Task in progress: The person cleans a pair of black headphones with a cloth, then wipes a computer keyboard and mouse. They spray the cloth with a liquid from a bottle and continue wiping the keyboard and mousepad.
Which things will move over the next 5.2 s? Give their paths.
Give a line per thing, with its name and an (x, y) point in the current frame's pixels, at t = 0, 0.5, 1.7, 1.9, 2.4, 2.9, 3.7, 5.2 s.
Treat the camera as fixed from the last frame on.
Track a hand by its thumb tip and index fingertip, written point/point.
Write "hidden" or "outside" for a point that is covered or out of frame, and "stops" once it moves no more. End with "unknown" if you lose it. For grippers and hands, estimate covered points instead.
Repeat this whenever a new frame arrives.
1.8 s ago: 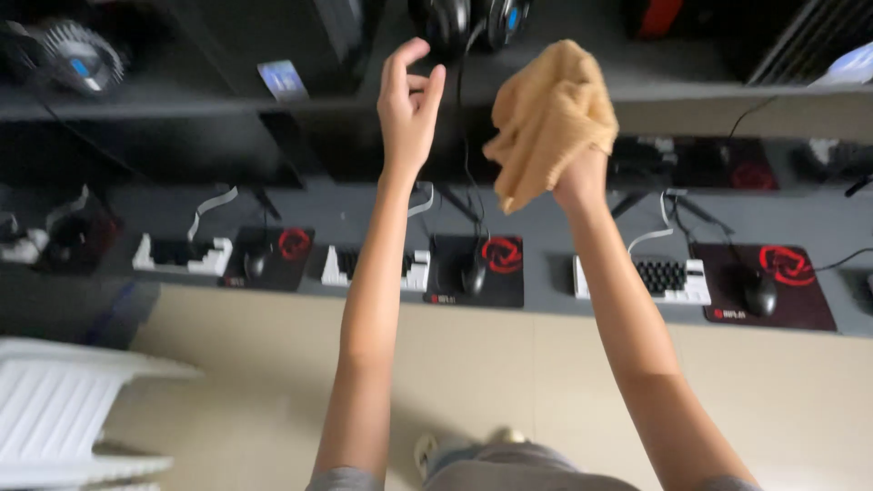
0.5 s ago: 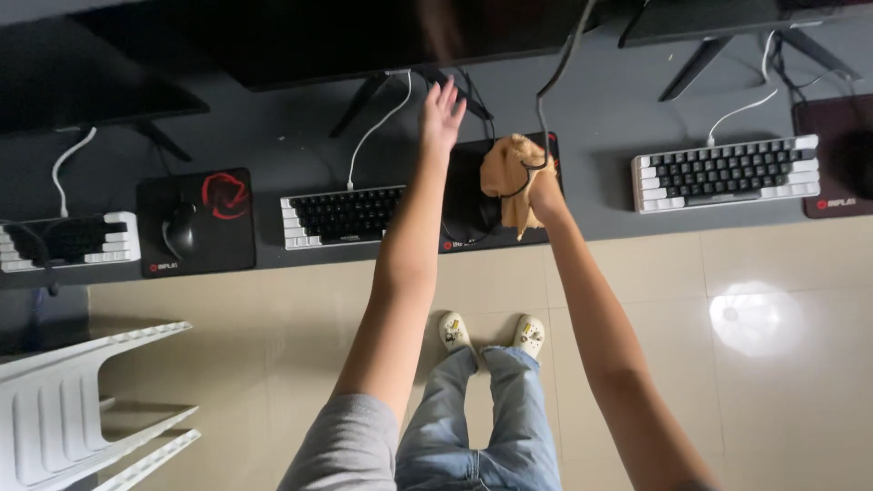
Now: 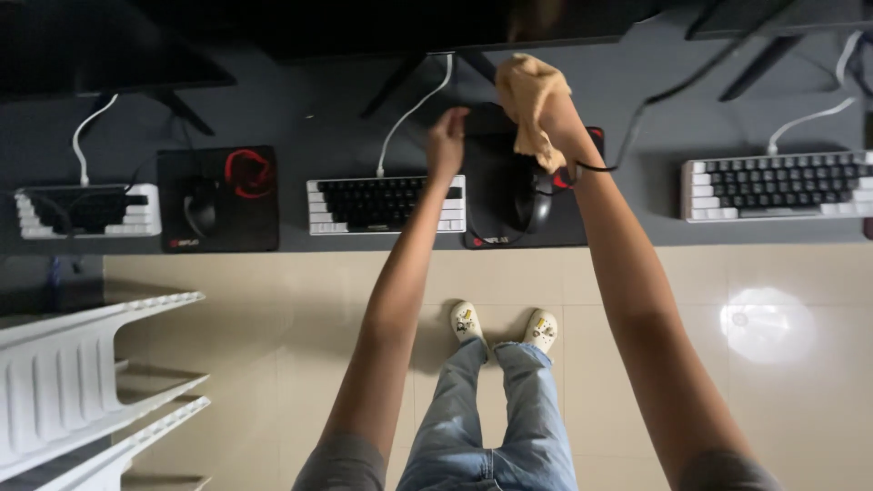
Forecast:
tan cleaning cloth: (529, 104) (473, 105) (542, 161) (565, 177) (605, 235) (596, 241) (593, 301) (608, 275)
black wired mouse: (533, 200) (533, 200) (533, 200) (533, 200) (543, 243) (540, 271) (537, 315) hidden
left hand: (461, 115)/(466, 112) (470, 116)/(475, 122) (503, 115)/(509, 116) (496, 98)/(503, 99) (486, 88)/(493, 92) (558, 208)/(563, 200) (548, 202)/(560, 199) (554, 262)/(577, 255)
right hand: (517, 79)/(511, 75) (457, 80)/(461, 100) (531, 180)/(539, 172) (542, 166)/(542, 171) (590, 230)/(581, 215) (582, 227)/(577, 219) (572, 308)/(569, 280) (572, 269)/(602, 247)

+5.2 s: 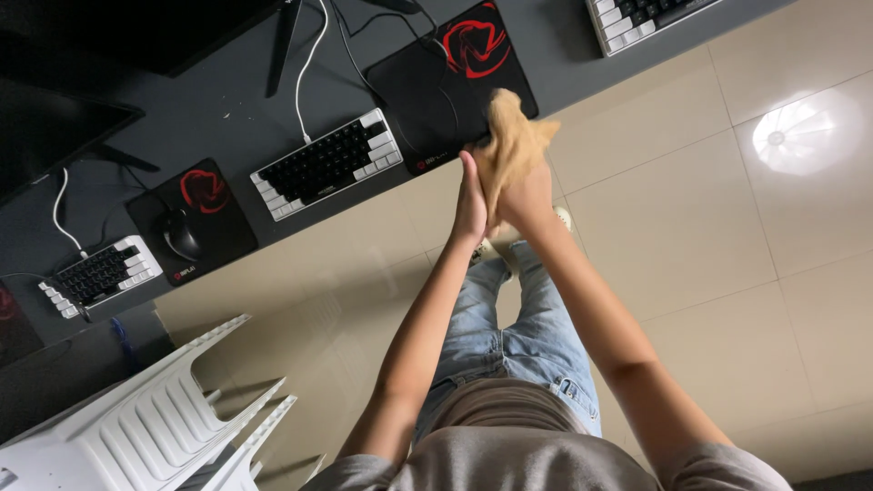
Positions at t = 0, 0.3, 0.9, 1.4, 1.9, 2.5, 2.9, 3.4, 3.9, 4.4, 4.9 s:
tan cleaning cloth: (510, 147) (489, 139) (522, 182) (514, 187) (526, 192) (579, 219) (607, 223) (481, 322) (351, 452) outside outside
black wired mouse: hidden hidden (474, 106) (447, 99) (458, 106) (459, 114) (459, 114) (459, 114) (459, 114) (459, 114) hidden
left hand: (461, 156)/(495, 141) (460, 144)/(487, 131) (480, 84)/(456, 76) (462, 86)/(423, 81) (483, 123)/(447, 97) (565, 225)/(565, 174) (573, 234)/(559, 203) (464, 330)/(457, 321) (337, 489)/(329, 484) outside outside
right hand: (475, 156)/(495, 122) (477, 132)/(486, 114) (513, 179)/(513, 161) (505, 184)/(498, 164) (510, 190)/(511, 167) (590, 237)/(572, 225) (649, 213)/(624, 205) (512, 323)/(503, 300) (353, 414)/(359, 402) outside outside

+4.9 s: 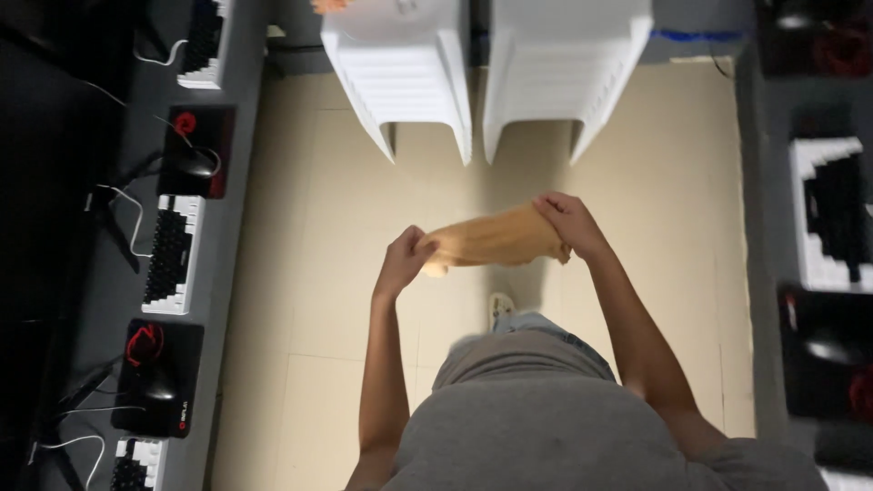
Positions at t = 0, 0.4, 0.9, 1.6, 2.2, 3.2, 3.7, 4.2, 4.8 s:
tan cleaning cloth: (494, 239) (425, 107) (366, 31) outside (404, 9) (551, 214) (587, 408) outside outside
clear spray bottle with black trigger: hidden (414, 0) (414, 0) (421, 1) (446, 46) (526, 266) (534, 427) outside outside
left hand: (435, 241)/(426, 244) (430, 130)/(405, 109) (355, 29)/(357, 22) outside outside (567, 201)/(566, 208) (572, 416)/(602, 425) outside outside
right hand: (537, 200)/(533, 209) (437, 98)/(431, 88) outside outside outside (552, 239)/(570, 227) (575, 452)/(593, 451) outside outside

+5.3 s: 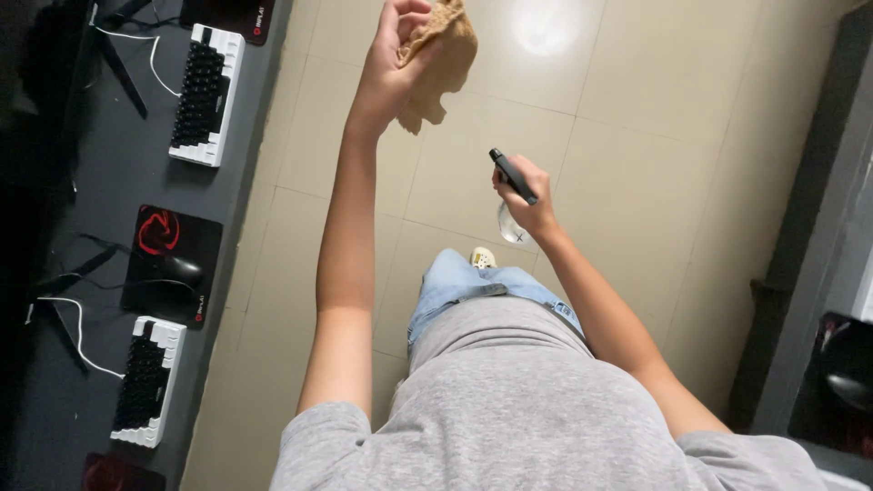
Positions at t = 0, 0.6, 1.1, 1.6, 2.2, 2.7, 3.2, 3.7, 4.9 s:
tan cleaning cloth: (436, 65) outside outside outside outside outside outside outside outside
clear spray bottle with black trigger: (514, 205) (493, 110) (460, 23) (463, 18) outside outside outside outside outside
left hand: (437, 40)/(426, 15) outside outside outside outside outside outside outside outside
right hand: (505, 187)/(499, 178) (480, 69)/(467, 48) outside outside outside outside outside outside outside

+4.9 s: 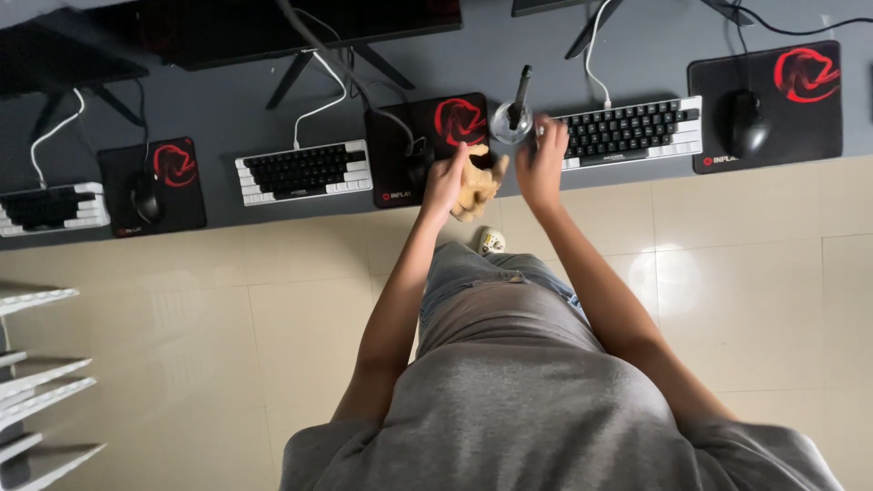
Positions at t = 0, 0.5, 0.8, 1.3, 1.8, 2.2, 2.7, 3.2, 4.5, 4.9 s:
tan cleaning cloth: (477, 184) (437, 217) (390, 225) (344, 173) (280, 174) (267, 170) (266, 173) (263, 173) (264, 176) (272, 170)
left hand: (463, 147)/(473, 166) (401, 167)/(402, 194) (348, 184)/(357, 192) (277, 179)/(263, 170) (225, 180)/(236, 165) (202, 190)/(215, 168) (212, 183)/(222, 166) (217, 174)/(219, 160) (260, 182)/(228, 157) (243, 177)/(247, 157)
right hand: (521, 151)/(533, 118) (463, 222)/(448, 217) (409, 236)/(399, 228) (324, 211)/(332, 167) (255, 190)/(245, 161) (241, 192)/(232, 164) (234, 177)/(229, 150) (247, 187)/(241, 156) (263, 198)/(255, 167) (247, 168)/(251, 138)

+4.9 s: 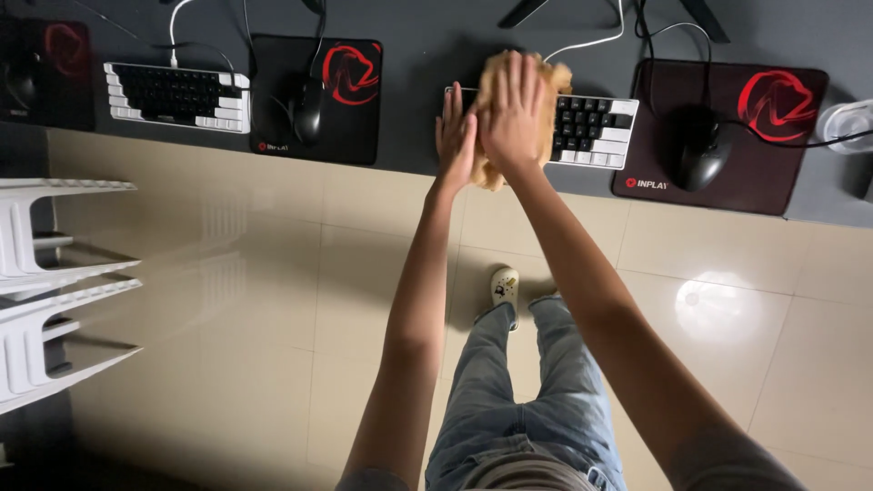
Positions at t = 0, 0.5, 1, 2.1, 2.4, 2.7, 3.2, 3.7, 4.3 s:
tan cleaning cloth: (518, 116) (545, 128) (553, 119) (589, 120) (587, 158) (611, 233) (644, 247) (655, 244) (684, 167)
left hand: (476, 117)/(477, 90) (503, 130)/(482, 87) (510, 137)/(492, 87) (511, 130)/(491, 81) (517, 129)/(498, 80) (599, 158)/(605, 87) (602, 157)/(637, 87) (609, 166)/(642, 95) (613, 77)/(618, 47)
right hand: (486, 106)/(507, 67) (528, 149)/(541, 108) (531, 124)/(553, 77) (589, 139)/(624, 104) (605, 192)/(608, 180) (638, 241)/(625, 236) (668, 265)/(659, 260) (679, 259)/(666, 249) (719, 163)/(686, 139)

